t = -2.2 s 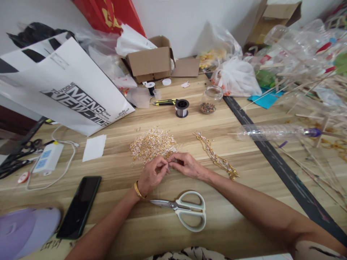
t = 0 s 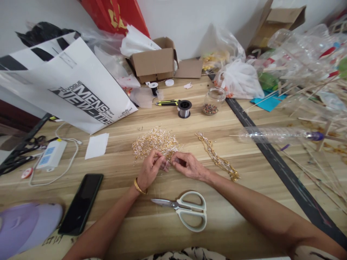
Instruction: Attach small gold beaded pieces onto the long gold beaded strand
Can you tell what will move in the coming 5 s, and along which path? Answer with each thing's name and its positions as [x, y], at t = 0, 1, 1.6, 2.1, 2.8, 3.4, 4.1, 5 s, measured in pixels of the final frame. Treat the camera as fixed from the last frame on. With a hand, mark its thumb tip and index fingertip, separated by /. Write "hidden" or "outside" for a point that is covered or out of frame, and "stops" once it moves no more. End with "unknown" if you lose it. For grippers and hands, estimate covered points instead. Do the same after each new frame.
left hand: [166, 157]/[162, 159] [170, 162]/[168, 163] [169, 162]/[169, 163] [168, 163]/[171, 160] [168, 163]/[168, 165] [169, 161]/[168, 164] [167, 162]/[168, 167] [167, 158]/[166, 165]

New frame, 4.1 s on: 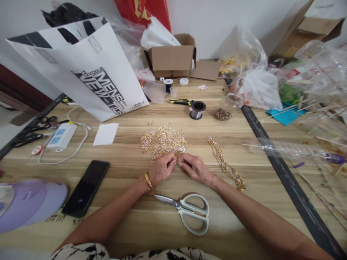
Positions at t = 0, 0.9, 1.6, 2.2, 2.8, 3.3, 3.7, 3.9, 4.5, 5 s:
white-handled scissors: [185, 207] [185, 207] [185, 207] [185, 207] [185, 207] [184, 208] [188, 209] [197, 215] [194, 184] [192, 180]
small gold beaded piece with thread: [177, 161] [175, 162] [175, 163] [174, 164] [174, 165] [170, 163] [167, 160] [168, 159] [169, 156] [170, 156]
left hand: [175, 161]/[175, 166] [176, 157]/[174, 163] [176, 162]/[175, 163] [177, 165]/[175, 164] [175, 164]/[173, 162] [173, 161]/[170, 159] [172, 160]/[168, 155] [170, 159]/[168, 153] stops
right hand: [180, 164]/[180, 168] [179, 162]/[181, 165] [179, 162]/[180, 165] [178, 163]/[179, 166] [179, 164]/[180, 166] [190, 222]/[178, 208] [198, 222]/[181, 203] [205, 236]/[189, 215] [198, 208]/[189, 177] [193, 203]/[188, 174]

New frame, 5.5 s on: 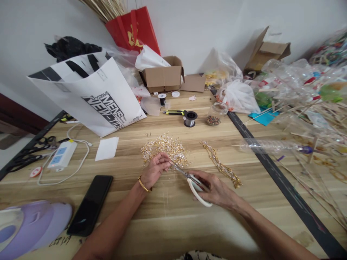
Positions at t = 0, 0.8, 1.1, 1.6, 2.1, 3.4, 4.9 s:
white-handled scissors: [192, 180] [189, 177] [190, 178] [190, 179] [194, 183] [190, 209] [190, 209]
small gold beaded piece with thread: [170, 162] [169, 162] [169, 161] [169, 162] [170, 164] [176, 168] [180, 180]
left hand: [172, 165]/[168, 159] [173, 168]/[170, 161] [174, 168]/[170, 162] [174, 169]/[171, 162] [172, 165]/[171, 160] [176, 166]/[172, 165] [173, 184]/[173, 184]
right hand: [195, 196]/[186, 175] [190, 186]/[184, 173] [191, 187]/[184, 174] [193, 187]/[184, 175] [197, 192]/[188, 180] [179, 174]/[179, 175] [190, 178]/[189, 179]

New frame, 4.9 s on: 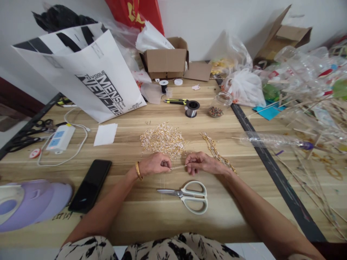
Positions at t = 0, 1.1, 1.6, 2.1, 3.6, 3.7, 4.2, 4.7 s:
left hand: [170, 171]/[170, 171] [168, 174]/[166, 175] [173, 168]/[170, 170] [184, 172]/[185, 172] [184, 169]/[181, 172] stops

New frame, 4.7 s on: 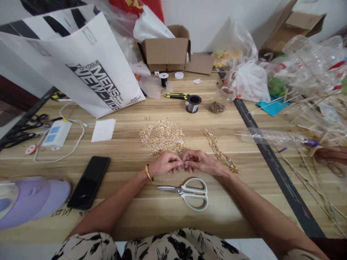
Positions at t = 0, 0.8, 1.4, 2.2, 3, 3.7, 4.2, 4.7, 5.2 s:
small gold beaded piece with thread: [182, 165] [183, 164] [182, 163] [183, 162] [179, 160] [180, 160] [179, 161] [176, 160] [175, 159]
left hand: [185, 164]/[182, 169] [185, 165]/[182, 168] [183, 164]/[181, 166] [182, 164]/[182, 166] [182, 159]/[180, 162] [182, 160]/[180, 162] [182, 159]/[178, 162] [182, 159]/[177, 162] [179, 156]/[176, 160]
right hand: [184, 164]/[184, 165] [185, 165]/[184, 165] [185, 164]/[185, 165] [184, 160]/[185, 161] [182, 159]/[182, 160] [183, 158]/[184, 160] [184, 160]/[182, 162] [185, 161]/[177, 159] [182, 159]/[177, 161]

